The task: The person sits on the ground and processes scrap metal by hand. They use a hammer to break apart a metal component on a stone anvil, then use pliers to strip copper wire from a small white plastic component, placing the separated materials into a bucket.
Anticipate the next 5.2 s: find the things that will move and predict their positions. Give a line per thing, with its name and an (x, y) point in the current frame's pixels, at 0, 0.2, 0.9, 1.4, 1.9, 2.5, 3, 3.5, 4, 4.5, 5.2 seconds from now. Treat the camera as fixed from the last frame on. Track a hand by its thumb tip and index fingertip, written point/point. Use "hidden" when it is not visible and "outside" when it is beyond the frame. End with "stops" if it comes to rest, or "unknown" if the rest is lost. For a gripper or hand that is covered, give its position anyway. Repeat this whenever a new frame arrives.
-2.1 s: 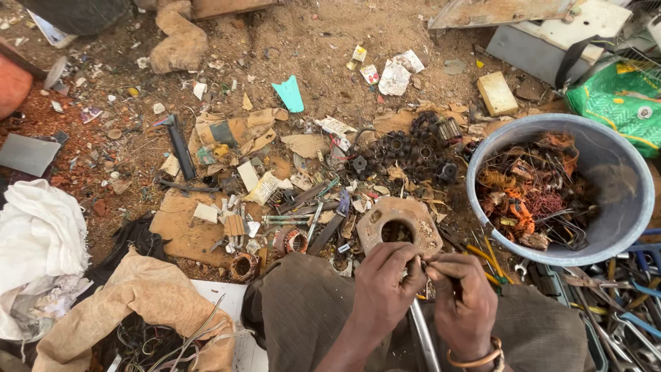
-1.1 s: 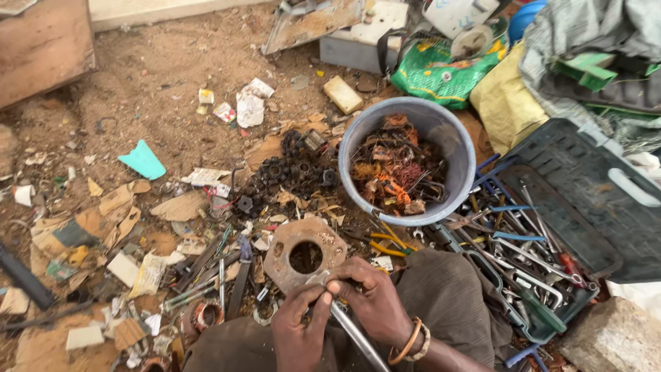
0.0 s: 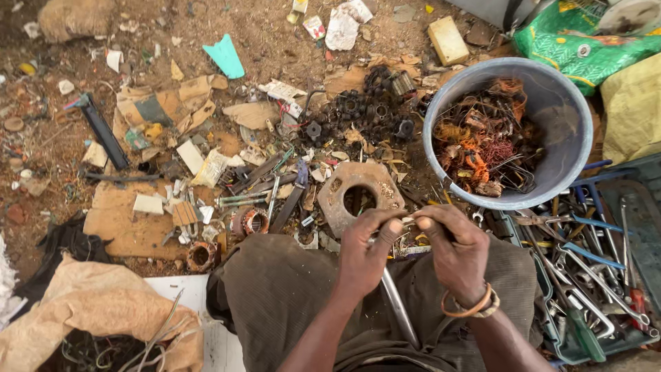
copper wire bundle: (408, 220) (411, 221) (357, 286) (382, 264) (388, 279) (375, 286) (388, 258) (388, 236) (390, 230) (398, 234) (360, 247)
white insulation scrap: hidden hidden hidden hidden hidden hidden hidden (386, 226) (370, 204) (376, 219) hidden
left hand: (403, 227)/(403, 217) (407, 228)/(405, 218) (288, 179)/(296, 180) (365, 249)/(361, 233) (376, 256)/(381, 247) (247, 172)/(257, 168) (375, 264)/(374, 258) (381, 237)/(380, 240) (378, 222)/(372, 224) (388, 231)/(377, 232) (335, 183)/(332, 181)
right hand: (421, 223)/(420, 214) (423, 225)/(422, 218) (376, 300)/(374, 312) (392, 273)/(385, 275) (401, 270)/(388, 278) (382, 303)/(369, 301) (412, 270)/(397, 253) (411, 256)/(399, 229) (415, 252)/(399, 229) (408, 233)/(401, 224) (378, 254)/(364, 247)

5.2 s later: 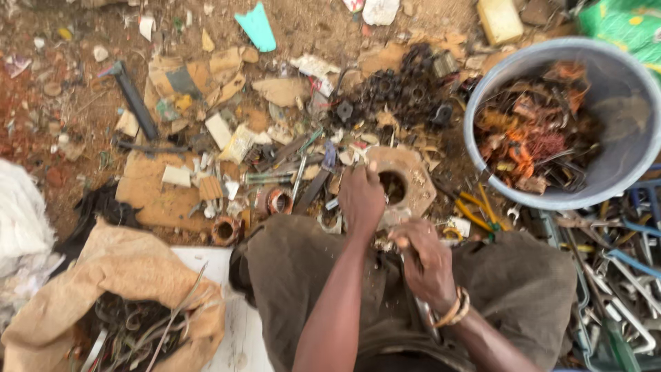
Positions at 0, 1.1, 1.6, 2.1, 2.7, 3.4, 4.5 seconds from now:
copper wire bundle: (390, 242) (463, 208) (467, 215) (494, 188) (445, 174) (515, 125) (479, 209)
white insulation scrap: hidden (320, 184) (380, 221) (401, 225) (428, 236) (386, 231) (263, 220)
left hand: (365, 170)/(362, 169) (325, 189)/(329, 197) (395, 236)/(383, 215) (403, 224)/(400, 240) (439, 245)/(424, 259) (386, 239)/(393, 250) (255, 210)/(265, 208)
right hand: (409, 251)/(396, 242) (528, 200)/(504, 213) (538, 199)/(512, 208) (465, 208)/(448, 205) (446, 179)/(436, 178) (515, 144)/(504, 148) (485, 235)/(477, 240)

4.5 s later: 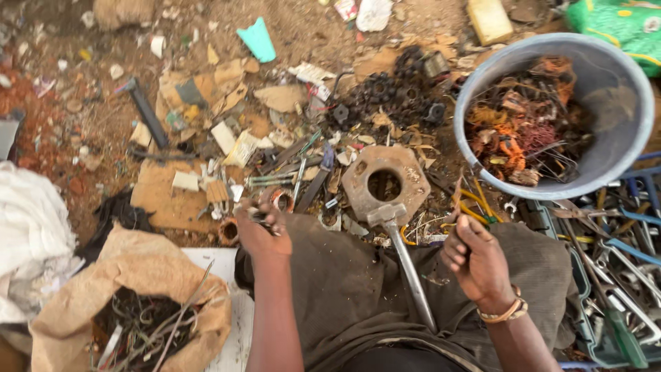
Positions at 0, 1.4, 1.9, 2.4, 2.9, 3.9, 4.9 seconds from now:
copper wire bundle: (458, 196) (500, 147) (486, 141) (474, 125) (466, 135) (438, 166) (368, 227)
left hand: (251, 205)/(260, 204) (404, 249)/(394, 214) (403, 233)/(396, 220) (404, 229)/(402, 224) (404, 235)/(404, 229) (372, 234)/(363, 225) (356, 231)/(357, 233)
right hand: (463, 221)/(456, 226) (497, 164)/(481, 163) (485, 162)/(465, 165) (464, 162)/(443, 179) (450, 176)/(432, 195) (416, 195)/(418, 189) (395, 239)/(378, 222)

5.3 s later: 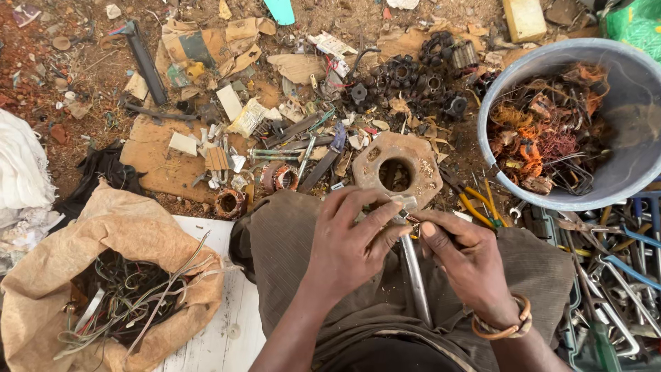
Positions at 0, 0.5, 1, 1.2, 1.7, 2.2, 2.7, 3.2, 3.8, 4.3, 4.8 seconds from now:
copper wire bundle: (411, 219) (405, 232) (407, 229) (412, 229) (404, 234) (408, 247) (407, 260) (407, 252) (410, 260) (403, 257) (374, 287)
left hand: (405, 230)/(395, 205) (393, 220)/(390, 215) (384, 224)/(398, 219) (393, 226)/(399, 216) (389, 225)/(388, 219) (393, 259)/(391, 241) (395, 257)/(389, 249) (398, 250)/(398, 250) (404, 254)/(398, 248) (399, 240)/(391, 243) (196, 144)/(198, 152)
right hand: (425, 232)/(414, 216) (423, 250)/(412, 231) (434, 249)/(420, 234) (440, 246)/(422, 233) (437, 250)/(420, 231) (452, 264)/(426, 240) (456, 271)/(428, 252) (427, 256)/(417, 247) (422, 271)/(410, 265) (404, 268)/(407, 255) (392, 290)/(384, 281)

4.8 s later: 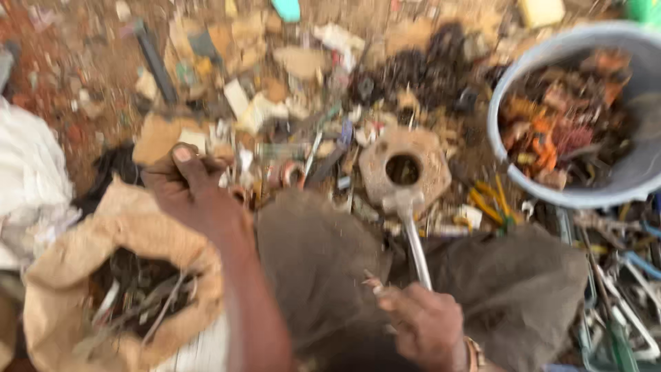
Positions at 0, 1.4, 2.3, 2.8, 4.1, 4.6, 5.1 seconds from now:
copper wire bundle: (374, 284) (460, 271) (423, 223) (426, 217) (404, 242) (396, 227) (465, 232)
left hand: (195, 144)/(198, 152) (422, 234)/(420, 208) (413, 228)/(405, 197) (403, 225)/(416, 196) (411, 256)/(414, 250) (439, 239)/(443, 235) (489, 241)/(488, 235)
right hand: (392, 288)/(383, 278) (439, 219)/(427, 236) (432, 238)/(429, 223) (436, 226)/(437, 214) (439, 262)/(416, 256) (470, 250)/(448, 263) (502, 261)/(478, 252)

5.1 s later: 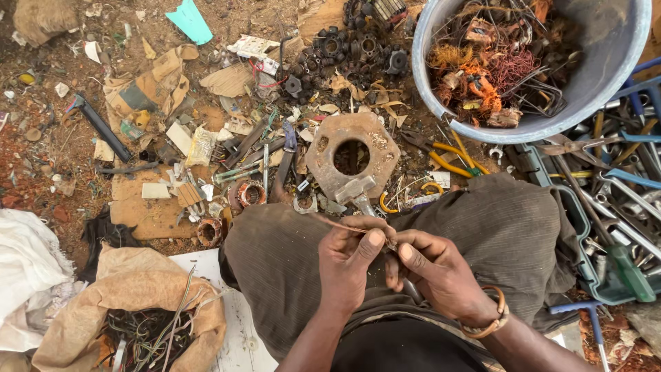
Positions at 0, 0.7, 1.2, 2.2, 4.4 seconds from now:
copper wire bundle: (362, 230) (367, 222) (386, 243) (366, 165) (419, 146)
left hand: (377, 237)/(382, 229) (360, 223)/(354, 216) (377, 248)/(375, 240) (379, 178)/(376, 171) (408, 157)/(408, 142)
right hand: (408, 249)/(387, 244) (406, 238)/(393, 228) (400, 245)/(392, 233) (589, 295)/(591, 291) unknown

